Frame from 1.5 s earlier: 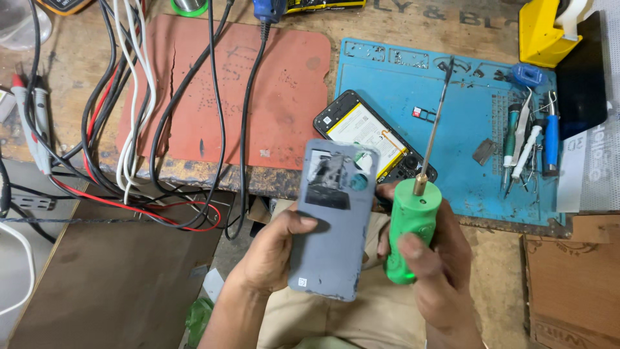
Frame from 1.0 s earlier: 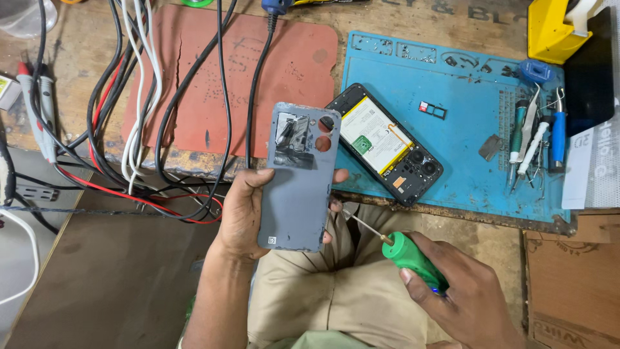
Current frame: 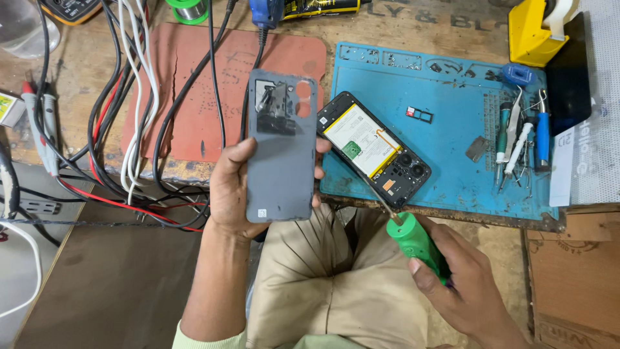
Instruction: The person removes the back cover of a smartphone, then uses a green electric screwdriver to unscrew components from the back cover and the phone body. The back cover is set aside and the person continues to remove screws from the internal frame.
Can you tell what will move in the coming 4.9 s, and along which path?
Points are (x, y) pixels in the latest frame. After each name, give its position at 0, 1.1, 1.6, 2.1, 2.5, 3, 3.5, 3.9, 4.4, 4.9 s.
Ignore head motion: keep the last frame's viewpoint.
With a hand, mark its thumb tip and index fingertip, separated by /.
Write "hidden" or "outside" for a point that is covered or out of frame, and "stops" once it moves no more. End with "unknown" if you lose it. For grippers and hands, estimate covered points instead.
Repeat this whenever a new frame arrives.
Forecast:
gray phone back cover: (282, 147) (243, 146) (245, 149) (225, 149) (218, 150) (209, 152) (207, 152) (212, 152) (216, 143) (217, 144)
green electric screwdriver: (417, 245) (358, 226) (350, 223) (349, 238) (350, 239) (340, 265) (341, 260) (354, 248) (342, 255) (353, 246)
left hand: (242, 136)/(306, 123) (203, 138)/(272, 111) (206, 154)/(273, 97) (193, 169)/(223, 92) (191, 178)/(212, 103) (193, 183)/(193, 109) (194, 185)/(195, 117) (194, 182)/(199, 115) (201, 175)/(204, 108) (200, 176)/(207, 112)
right hand: (409, 261)/(418, 218) (351, 241)/(354, 196) (341, 236)/(350, 192) (341, 253)/(347, 209) (343, 254)/(351, 214) (336, 275)/(339, 233) (333, 274)/(339, 235) (348, 258)/(358, 222) (336, 268)/(342, 229) (342, 260)/(351, 222)

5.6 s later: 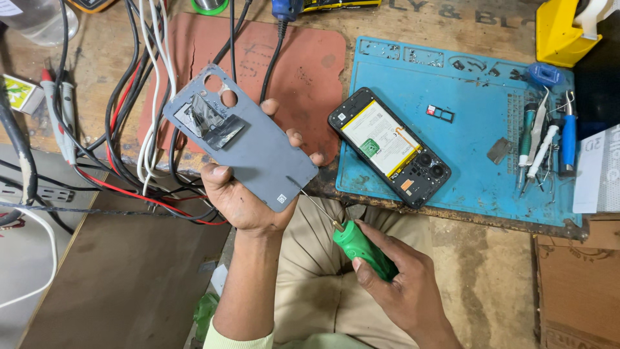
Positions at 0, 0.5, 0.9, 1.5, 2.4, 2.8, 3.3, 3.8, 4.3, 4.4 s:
gray phone back cover: (241, 139) (247, 139) (247, 138) (263, 135) (242, 140) (239, 140) (245, 143) (259, 185) stops
green electric screwdriver: (363, 250) (378, 243) (371, 253) (370, 226) (353, 261) (343, 265) (337, 264) (368, 245) (368, 231) (368, 231)
left hand: (221, 170)/(232, 108) (223, 167)/(238, 107) (220, 162)/(246, 108) (234, 156)/(290, 111) (220, 163)/(248, 112) (217, 165)/(244, 109) (188, 156)/(249, 103) (207, 161)/(261, 91) (217, 158)/(295, 100) (220, 157)/(297, 100)
right hand: (355, 263)/(362, 224) (368, 257)/(382, 218) (362, 263)/(372, 224) (360, 237)/(375, 199) (346, 271)/(351, 238) (337, 274)/(341, 241) (331, 274)/(333, 242) (365, 264)/(370, 221) (359, 247)/(370, 200) (358, 247)/(369, 200)

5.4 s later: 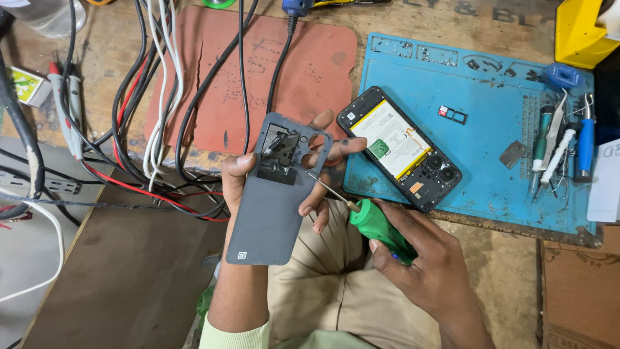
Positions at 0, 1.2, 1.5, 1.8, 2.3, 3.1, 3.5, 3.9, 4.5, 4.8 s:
gray phone back cover: (274, 192) (312, 196) (323, 198) (325, 182) (334, 186) (332, 195) (334, 203) (334, 205) (353, 236) (354, 257)
green electric screwdriver: (381, 231) (403, 247) (393, 241) (394, 246) (409, 238) (408, 234) (405, 230) (420, 250) (400, 245) (371, 298)
left hand: (242, 156)/(331, 117) (286, 175)/(300, 97) (321, 176)/(312, 107) (322, 173)/(299, 105) (332, 174)/(304, 105) (326, 161)/(315, 124) (323, 168)/(314, 139) (326, 176)/(323, 135) (320, 185)/(347, 142) (329, 202)/(359, 163)
right hand: (370, 246)/(381, 200) (396, 264)/(402, 218) (383, 256)/(395, 212) (385, 258)/(397, 216) (401, 249)/(418, 210) (397, 243)/(417, 205) (396, 239)/(419, 202) (397, 250)/(406, 219) (350, 246)/(392, 219) (352, 256)/(380, 249)

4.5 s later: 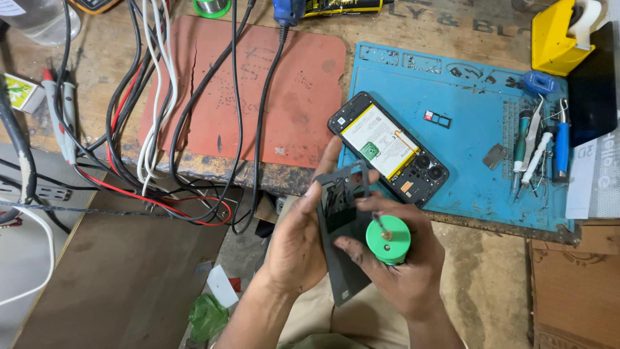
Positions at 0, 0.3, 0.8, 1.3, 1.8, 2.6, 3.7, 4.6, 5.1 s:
gray phone back cover: (344, 233) (345, 252) (345, 266) (343, 271) (341, 266) (341, 258) (345, 246) (358, 231) (351, 237)
green electric screwdriver: (388, 240) (362, 291) (424, 255) (389, 296) (371, 297) (401, 264) (404, 247) (427, 245) (420, 247)
left hand: (312, 183)/(337, 143) (320, 199)/(349, 164) (324, 204)/(366, 173) (324, 204)/(370, 181) (325, 214)/(367, 176) (321, 226)/(359, 177) (331, 224)/(364, 191) (355, 246)/(348, 229) (348, 250)/(341, 235)
right hand: (341, 242)/(381, 215) (343, 252)/(369, 242) (377, 241)/(404, 226) (345, 262)/(380, 252) (343, 279)/(370, 261) (343, 262)/(377, 246) (357, 244)/(386, 224) (378, 240)/(408, 226) (372, 243)/(403, 228)

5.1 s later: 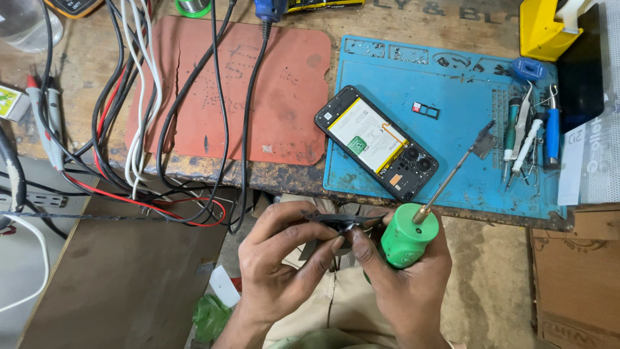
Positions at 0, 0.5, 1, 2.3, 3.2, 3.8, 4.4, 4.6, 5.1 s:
gray phone back cover: (337, 230) (337, 230) (334, 221) (318, 261) (314, 265) (292, 257) (295, 259) (297, 261) (300, 266)
green electric screwdriver: (407, 238) (408, 230) (398, 232) (382, 231) (379, 242) (391, 292) (396, 288) (395, 290) (400, 292)
left hand: (334, 243)/(326, 228) (329, 237)/(303, 198) (336, 235)/(324, 219) (307, 238)/(318, 218) (317, 239)/(322, 208) (294, 240)/(295, 190) (299, 237)/(300, 193) (301, 238)/(302, 195) (306, 242)/(305, 198)
right hand: (360, 235)/(390, 219) (359, 228)/(388, 214) (354, 230)/(379, 215) (348, 230)/(365, 214) (366, 235)/(367, 213) (388, 312)/(391, 262) (387, 306)/(391, 257) (387, 307)/(390, 258) (394, 309)/(390, 256)

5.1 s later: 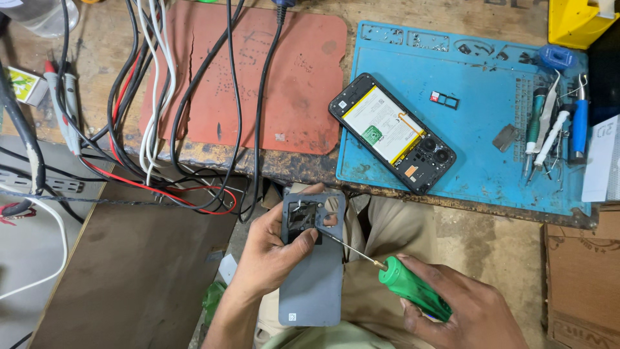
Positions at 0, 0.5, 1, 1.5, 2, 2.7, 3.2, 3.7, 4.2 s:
gray phone back cover: (312, 259) (320, 260) (325, 251) (325, 247) (325, 246) (375, 116) outside stops
green electric screwdriver: (413, 288) (409, 287) (403, 284) (399, 281) (396, 276) (420, 292) (429, 296) (424, 293) (419, 292)
opened smartphone body with exposed battery: (392, 133) (392, 133) (392, 133) (392, 133) (392, 133) (392, 133) (392, 133) (400, 141) (408, 124)
left hand: (318, 234)/(317, 190) (322, 232)/(319, 188) (323, 224)/(315, 185) (320, 220)/(308, 185) (321, 222)/(309, 184) (381, 67)/(353, 29) (407, 107)/(430, 53) (354, 153)/(404, 108) (371, 134)/(371, 93)
right hand: (406, 305)/(403, 251) (400, 303)/(405, 253) (394, 298)/(401, 250) (386, 295)/(395, 248) (383, 292)/(392, 245) (424, 305)/(420, 261) (428, 308)/(427, 270) (427, 307)/(422, 268) (419, 302)/(419, 263)

